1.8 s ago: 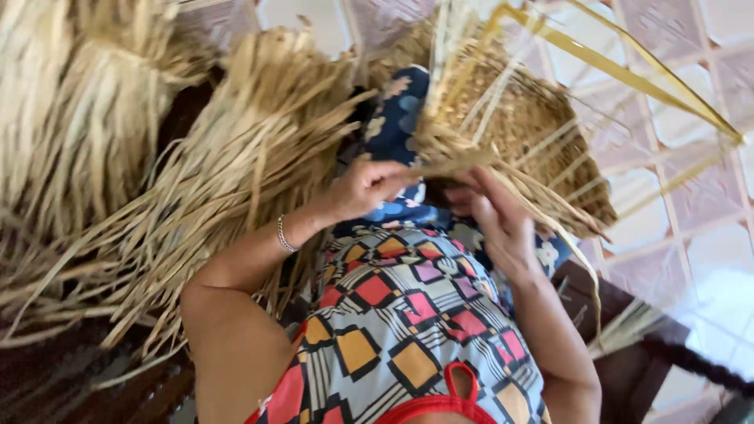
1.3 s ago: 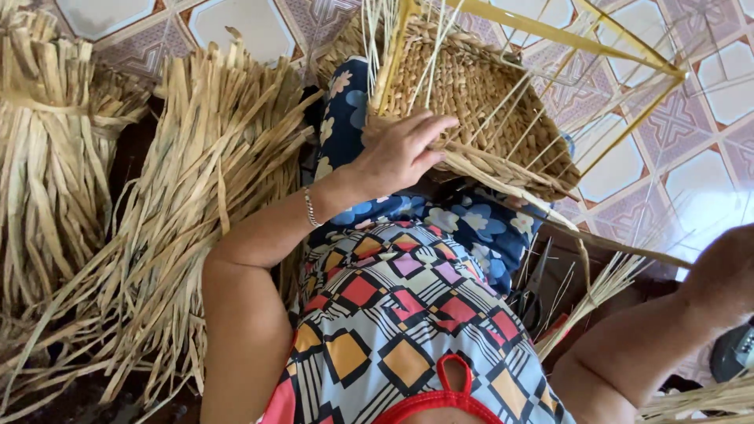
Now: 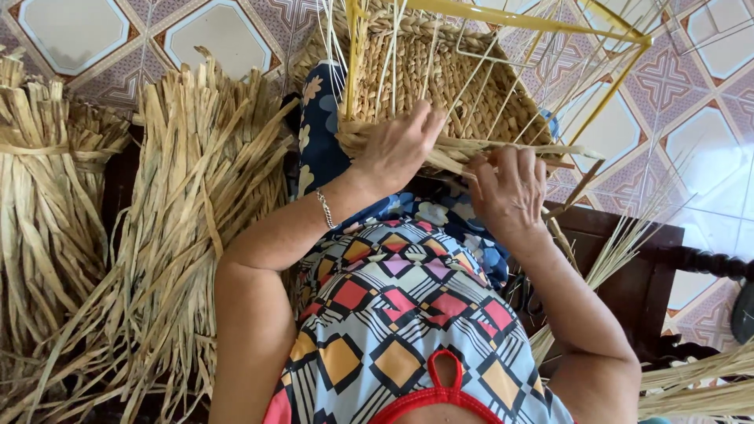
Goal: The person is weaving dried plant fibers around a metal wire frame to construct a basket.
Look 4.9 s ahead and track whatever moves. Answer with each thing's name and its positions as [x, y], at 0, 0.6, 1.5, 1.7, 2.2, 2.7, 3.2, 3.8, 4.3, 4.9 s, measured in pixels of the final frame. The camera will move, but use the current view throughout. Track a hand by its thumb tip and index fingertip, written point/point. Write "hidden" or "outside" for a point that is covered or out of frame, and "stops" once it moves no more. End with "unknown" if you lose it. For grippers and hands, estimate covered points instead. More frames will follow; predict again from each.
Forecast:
dried fiber strand: [507, 150] [472, 147] [503, 163] [501, 174] [540, 205] [511, 169] [475, 69] [498, 157] [445, 89] [504, 172]
left hand: [426, 122]/[439, 99] [435, 171]/[443, 152] [427, 143]/[421, 154] [443, 129]/[437, 130] [442, 127]/[448, 87] [442, 150]/[460, 132] [445, 130]/[439, 115] [461, 136]/[447, 130] [454, 132]/[449, 119] [451, 126]/[455, 99]
right hand: [465, 177]/[480, 163] [487, 145]/[490, 138] [460, 153]/[488, 150] [490, 175]/[510, 175] [579, 213]/[634, 177] [515, 175]/[517, 170] [472, 133]/[474, 114] [495, 125]/[491, 108] [504, 134]/[490, 139] [511, 167]/[499, 170]

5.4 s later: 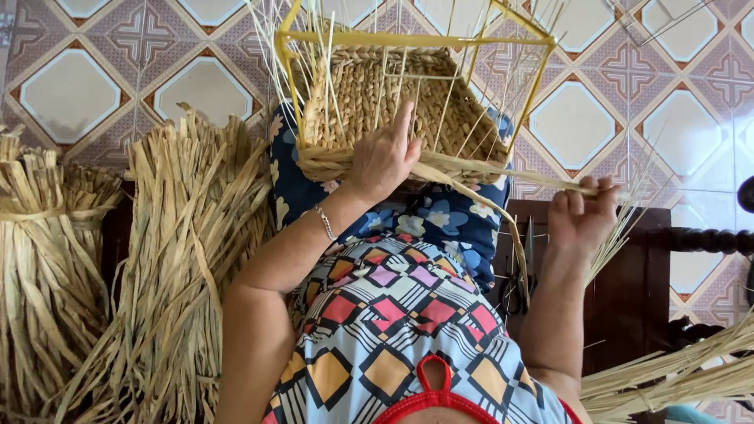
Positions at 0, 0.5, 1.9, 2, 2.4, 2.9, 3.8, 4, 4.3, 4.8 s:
dried fiber strand: [518, 177] [512, 174] [462, 174] [464, 174] [473, 179] [473, 176] [470, 168] [472, 165] [478, 169] [476, 171]
left hand: [419, 135]/[410, 100] [435, 139]/[430, 144] [441, 146]/[440, 133] [440, 143]/[448, 108] [461, 148]/[449, 151] [464, 144]/[452, 149] [463, 178]/[460, 158] [455, 173]/[466, 143] [448, 173]/[446, 168] [459, 146]/[450, 140]
right hand: [622, 185]/[601, 180] [465, 193]/[476, 185] [461, 174]/[475, 164] [456, 186]/[473, 171] [468, 192]/[469, 173] [474, 189]/[479, 182] [487, 158]/[487, 156] [491, 158]/[499, 159] [480, 162]/[492, 163] [489, 175]/[499, 178]

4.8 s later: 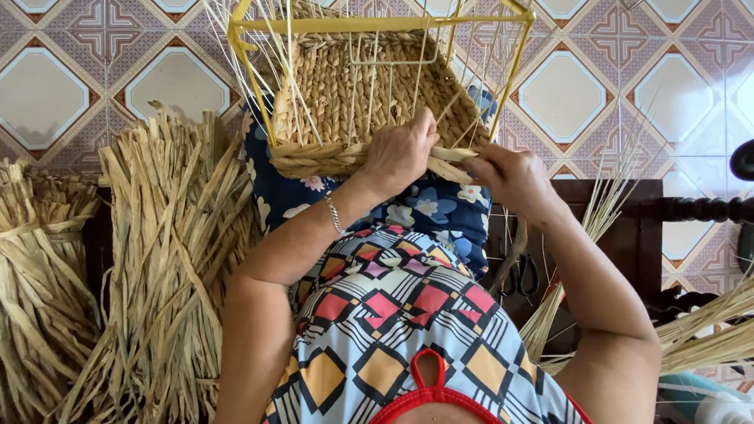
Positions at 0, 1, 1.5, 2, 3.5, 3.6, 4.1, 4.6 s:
woven basket on yellow wire frame: [377, 90] [375, 90] [375, 90] [368, 90] [363, 95] [361, 95] [358, 90] [348, 92]
dried fiber strand: [457, 159] [473, 147] [470, 146] [458, 156] [499, 192] [498, 192] [478, 175] [460, 183]
left hand: [438, 134]/[428, 129] [452, 174]/[450, 153] [449, 152]/[449, 142] [442, 140]/[435, 138] [466, 166]/[459, 156] [474, 166]/[457, 154] [447, 160]/[446, 150] [454, 141]/[449, 127]
right hand: [470, 162]/[481, 164] [494, 135]/[501, 133] [490, 142]/[498, 138] [469, 155]/[491, 156] [485, 152]/[494, 156] [484, 152]/[490, 155] [465, 153]/[480, 156] [470, 159]/[476, 167]

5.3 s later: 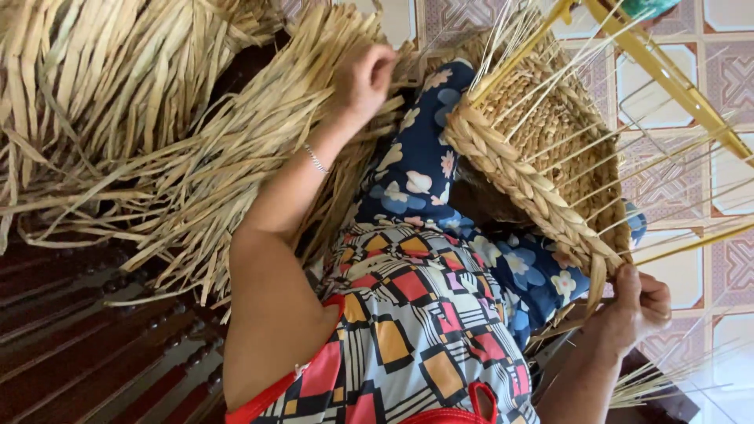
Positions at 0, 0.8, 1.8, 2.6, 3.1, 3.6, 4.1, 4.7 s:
woven basket on yellow wire frame: [560, 153] [584, 150] [612, 161] [600, 152] [605, 156] [587, 147] [586, 161] [586, 151]
dried fiber strand: [596, 283] [614, 283] hidden hidden hidden hidden hidden hidden
dried fiber strand: [353, 100] [432, 177] [654, 339] [691, 337] [706, 349] [748, 294] [604, 178] [725, 251]
left hand: [390, 64]/[390, 58] [511, 219]/[516, 209] [602, 277]/[596, 269] [621, 254]/[664, 260] [618, 291]/[644, 280] [633, 259]/[635, 249] [635, 279]/[626, 270] [640, 274]/[619, 265]
right hand: [631, 269]/[626, 285] [560, 250]/[568, 227] [637, 286]/[645, 291] [701, 348]/[745, 366] [751, 374]/outside [686, 292]/[708, 280] [673, 274]/[709, 266] [668, 309]/[650, 299]

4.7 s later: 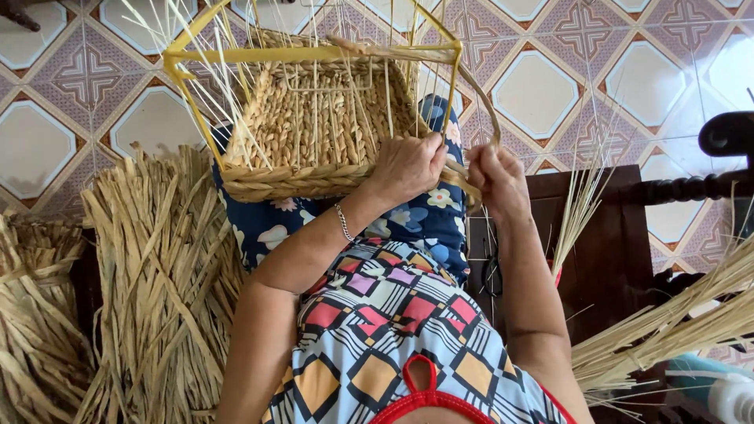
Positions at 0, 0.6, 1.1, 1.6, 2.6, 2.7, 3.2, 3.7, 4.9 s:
dried fiber strand: [471, 80] [505, 160] [384, 208] [284, 233] [375, 280] [374, 281] [360, 293] [360, 291] [324, 232]
left hand: [445, 146]/[432, 154] [447, 156]/[436, 147] [435, 173]/[438, 160] [414, 170]/[426, 165] [436, 144]/[420, 105] [433, 139]/[419, 98] [409, 186]/[421, 195] [262, 177]/[299, 187] [412, 186]/[414, 172]
right hand: [493, 146]/[478, 151] [570, 149]/[567, 147] [437, 198]/[432, 206] [469, 148]/[462, 141] [446, 145]/[430, 150] [446, 143]/[428, 150] [437, 143]/[442, 137] [448, 151]/[445, 141] [423, 149]/[421, 143]

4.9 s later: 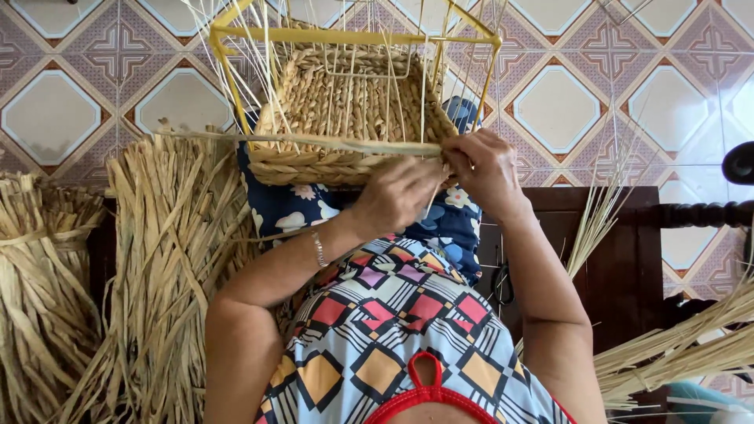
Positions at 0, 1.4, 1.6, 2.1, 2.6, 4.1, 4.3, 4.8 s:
dried fiber strand: [342, 224] [333, 137] [332, 185] [366, 219] [382, 219] [377, 219] [378, 211] [304, 145]
left hand: [435, 187]/[438, 173] [437, 137]/[433, 134] [398, 145]/[409, 161] [376, 151]/[376, 136] [386, 208]/[386, 160] [357, 177]/[359, 168] [383, 212]/[381, 169] [383, 152]/[378, 126]
right hand: [449, 151]/[448, 145] [445, 154]/[446, 148] [439, 150]/[440, 137] [428, 149]/[436, 151] [425, 137]/[426, 125] [420, 139]/[424, 140] [413, 135]/[418, 120] [407, 155]/[411, 148]

